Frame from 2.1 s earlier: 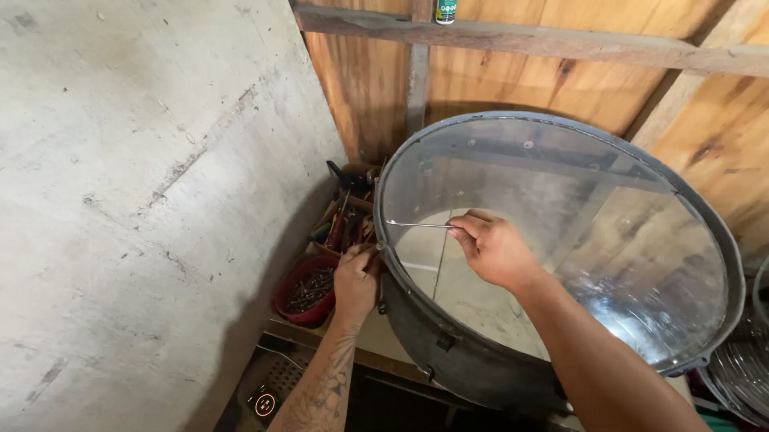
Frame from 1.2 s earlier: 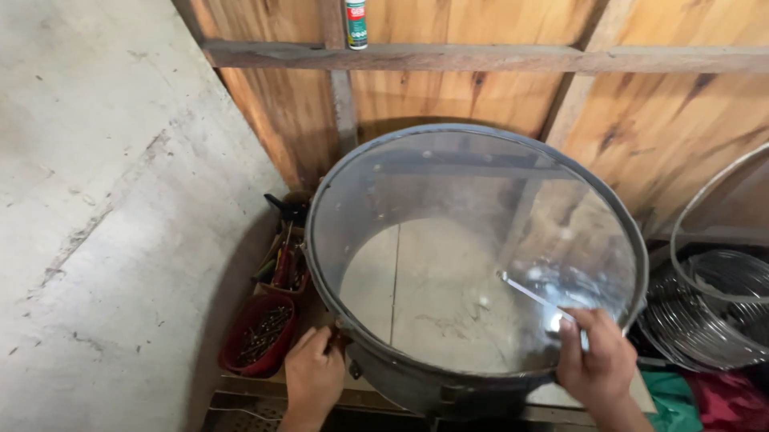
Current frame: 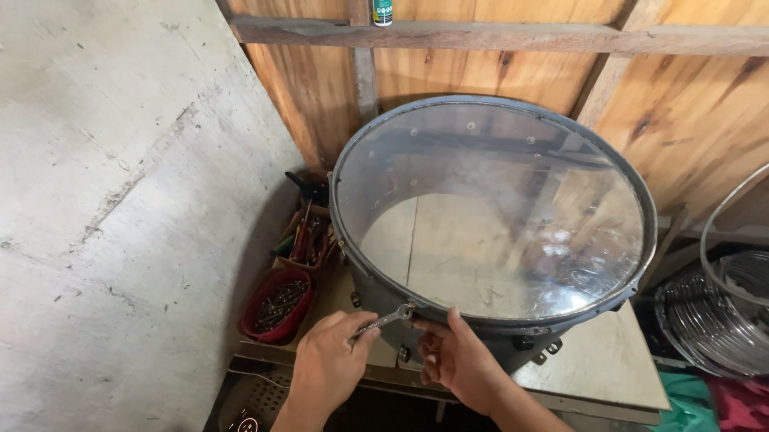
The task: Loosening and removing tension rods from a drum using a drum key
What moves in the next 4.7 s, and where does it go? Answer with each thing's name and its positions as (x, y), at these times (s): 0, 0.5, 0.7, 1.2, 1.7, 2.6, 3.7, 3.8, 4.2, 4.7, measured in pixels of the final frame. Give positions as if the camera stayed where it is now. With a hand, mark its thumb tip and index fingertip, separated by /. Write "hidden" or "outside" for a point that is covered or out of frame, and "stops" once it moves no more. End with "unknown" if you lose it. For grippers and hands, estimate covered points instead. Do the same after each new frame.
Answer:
silver combination wrench: (379, 323) (382, 309) (380, 304) (384, 311) (430, 356) (388, 311) (391, 312) (396, 321) (412, 358) (445, 352)
left hand: (373, 333)/(374, 317) (377, 311)/(380, 306) (380, 305)/(384, 301) (379, 316)/(381, 302) (434, 350)/(436, 353) (381, 314)/(384, 304) (385, 315)/(384, 326) (392, 325)/(392, 348) (419, 338)/(422, 355) (446, 341)/(434, 366)

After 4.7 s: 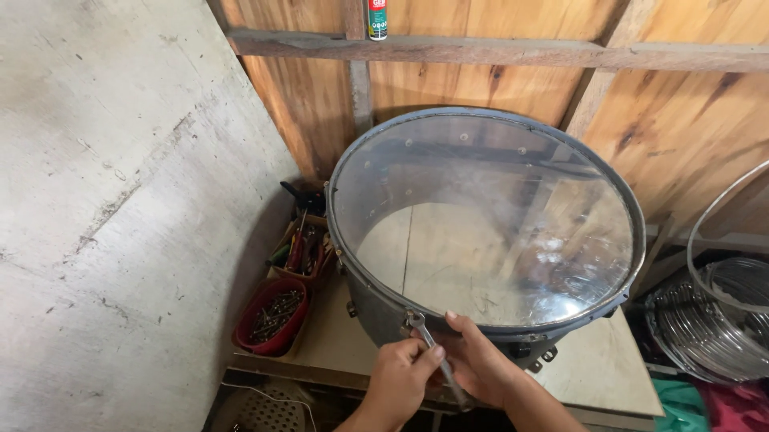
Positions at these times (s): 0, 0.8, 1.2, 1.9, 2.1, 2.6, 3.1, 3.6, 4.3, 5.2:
silver combination wrench: (439, 358) (389, 314) (387, 318) (436, 351) (402, 334) (388, 320) (387, 315) (405, 363) (390, 322) (390, 316)
left hand: (439, 347)/(428, 372) (386, 316)/(390, 316) (384, 320)/(388, 315) (435, 346)/(440, 360) (399, 347)/(409, 352) (380, 324)/(384, 320) (381, 313)/(386, 322) (414, 346)/(414, 361) (387, 327)/(388, 315) (390, 316)/(390, 321)

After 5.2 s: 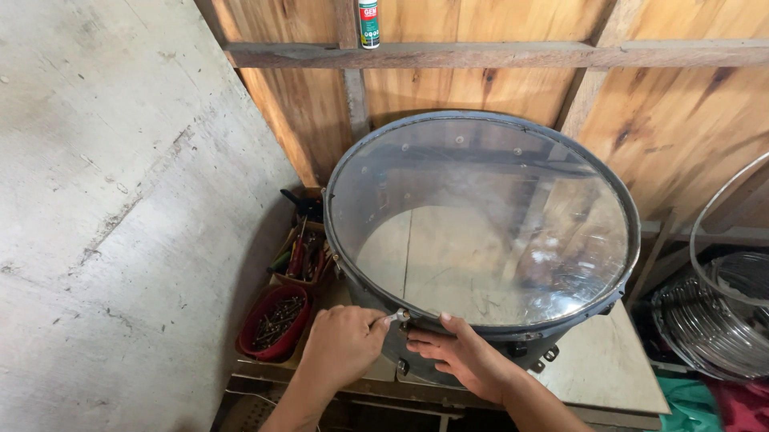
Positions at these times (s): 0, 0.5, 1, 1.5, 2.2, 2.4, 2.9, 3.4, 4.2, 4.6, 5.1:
silver combination wrench: (387, 319) (389, 364) (444, 353) (390, 323) (388, 316) (389, 316) (408, 334) (390, 318) (390, 316) (410, 366) (407, 337)
left hand: (387, 319)/(387, 324) (404, 334)/(415, 352) (441, 332)/(448, 349) (390, 325)/(372, 351) (386, 318)/(385, 327) (390, 315)/(388, 330) (408, 336)/(384, 362) (391, 317)/(393, 323) (390, 313)/(391, 327) (414, 337)/(424, 355) (408, 347)/(417, 343)
right hand: (447, 315)/(407, 333) (444, 316)/(406, 333) (446, 316)/(420, 346) (445, 310)/(410, 332) stops

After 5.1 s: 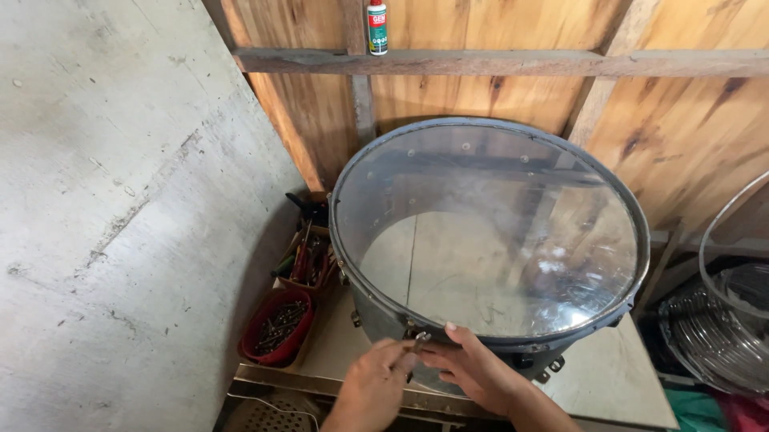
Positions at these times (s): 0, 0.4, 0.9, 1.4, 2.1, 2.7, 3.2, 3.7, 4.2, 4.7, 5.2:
silver combination wrench: (411, 346) (392, 330) (393, 329) (392, 328) (446, 362) (394, 330) (398, 327) (400, 340) (450, 360) hidden hidden
left hand: (412, 356)/(421, 352) (395, 335)/(394, 348) (401, 332)/(393, 345) (399, 329)/(380, 353) (433, 338)/(441, 358) (395, 333)/(387, 355) (404, 326)/(379, 351) (402, 341)/(407, 362) (440, 340)/(451, 345) (442, 351)/(441, 343) (416, 380)/(417, 366)
right hand: (451, 325)/(413, 341) (450, 323)/(413, 340) (451, 321)/(411, 340) (450, 322)/(411, 340) (447, 327)/(430, 355) (452, 322)/(415, 341) (452, 321)/(414, 342) (451, 324)/(411, 342) (449, 326)/(444, 364) (447, 321)/(412, 339) (450, 319)/(408, 340)

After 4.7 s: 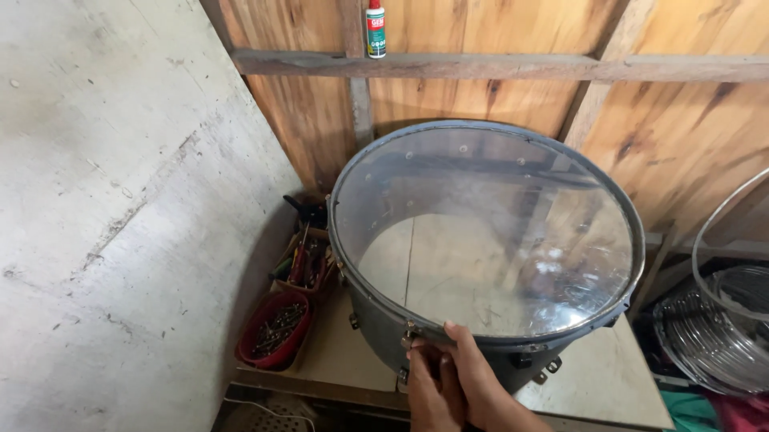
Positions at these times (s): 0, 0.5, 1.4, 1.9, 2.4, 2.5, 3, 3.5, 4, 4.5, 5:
silver combination wrench: hidden hidden (376, 359) (393, 324) (392, 318) (392, 318) (394, 328) (397, 327) (442, 371) (402, 351) (396, 324)
left hand: (442, 352)/(441, 345) (416, 382)/(416, 368) (384, 363)/(385, 353) (395, 329)/(397, 316) (399, 322)/(402, 320) (400, 321)/(402, 317) (403, 329)/(402, 320) (403, 329)/(402, 320) (433, 339)/(444, 359) (406, 357)/(408, 344) (399, 326)/(402, 317)

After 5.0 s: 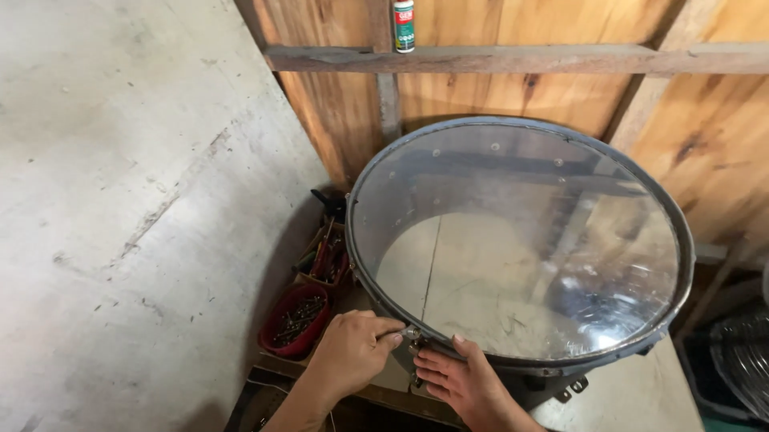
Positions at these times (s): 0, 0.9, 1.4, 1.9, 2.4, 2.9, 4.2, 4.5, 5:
silver combination wrench: (396, 332) (401, 344) (427, 386) (396, 340) (400, 338) (449, 377) (400, 334) (402, 335) (452, 375)
left hand: (398, 335)/(404, 326) (402, 350)/(398, 361) (435, 370)/(424, 393) (395, 338)/(401, 337) (399, 337)/(401, 344) (440, 346)/(449, 366) (401, 330)/(399, 343) (404, 330)/(399, 345) (445, 349)/(448, 367)

